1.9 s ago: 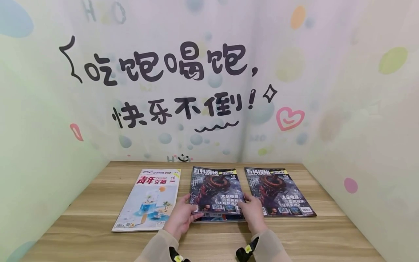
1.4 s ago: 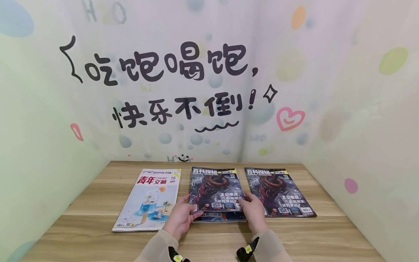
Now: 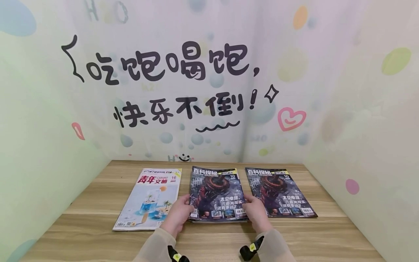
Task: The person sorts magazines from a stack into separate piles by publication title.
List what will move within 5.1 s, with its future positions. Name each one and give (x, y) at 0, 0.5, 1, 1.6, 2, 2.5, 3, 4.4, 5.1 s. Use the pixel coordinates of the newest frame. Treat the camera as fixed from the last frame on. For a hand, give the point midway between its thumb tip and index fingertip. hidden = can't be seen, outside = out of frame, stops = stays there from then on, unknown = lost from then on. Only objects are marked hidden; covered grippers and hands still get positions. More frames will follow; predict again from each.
dark sci-fi cover magazine: (217, 192) (219, 190) (234, 190) (260, 193) (273, 194) (281, 199) stops
purple cartoon cover magazine: hidden hidden (212, 193) (212, 193) (212, 193) (212, 193) (212, 193) (212, 193) (220, 198)
left hand: (191, 200) (193, 199) (209, 199) (240, 202) (258, 209) (262, 215) (264, 216) (201, 190) (195, 194)
right hand: (244, 199) (246, 198) (262, 198) (290, 201) (305, 204) (312, 206) (314, 206) (246, 193) (239, 198)

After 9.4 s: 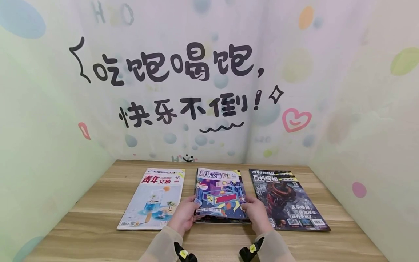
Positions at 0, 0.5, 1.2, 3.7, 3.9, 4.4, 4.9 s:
purple cartoon cover magazine: (219, 192) (220, 194) (212, 191) (151, 207) stops
left hand: (197, 199) (198, 199) (190, 198) (139, 202) (157, 199) (187, 199) (202, 197)
right hand: (243, 200) (244, 200) (236, 197) (179, 210) (190, 206) (214, 200) (232, 197)

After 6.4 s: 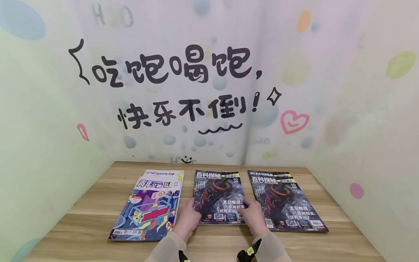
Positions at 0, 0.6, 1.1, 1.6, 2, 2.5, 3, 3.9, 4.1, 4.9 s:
dark sci-fi cover magazine: (219, 195) (219, 195) (219, 194) (218, 193) (218, 192) (218, 192) (219, 195) (232, 194) (238, 195) (282, 206)
left hand: (199, 205) (195, 204) (196, 202) (195, 203) (194, 203) (194, 203) (193, 201) (206, 202) (213, 204) (258, 218)
right hand: (241, 203) (241, 203) (241, 203) (242, 200) (245, 197) (244, 199) (246, 201) (259, 201) (266, 202) unknown

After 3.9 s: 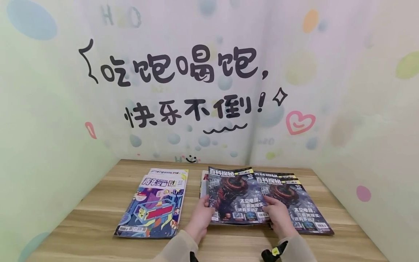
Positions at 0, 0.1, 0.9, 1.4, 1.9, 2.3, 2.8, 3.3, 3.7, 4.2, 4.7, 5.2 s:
dark sci-fi cover magazine: (236, 194) (242, 195) (287, 207) (294, 212) stops
white magazine with red title: (204, 185) (204, 185) (204, 185) (204, 185) (204, 185) (204, 185) (204, 185) (204, 185) (204, 185) (224, 195) stops
left hand: (210, 202) (217, 203) (262, 219) (273, 224) (272, 225) (267, 221) (244, 205) (219, 197) (211, 198) (205, 200) (203, 202) (202, 203)

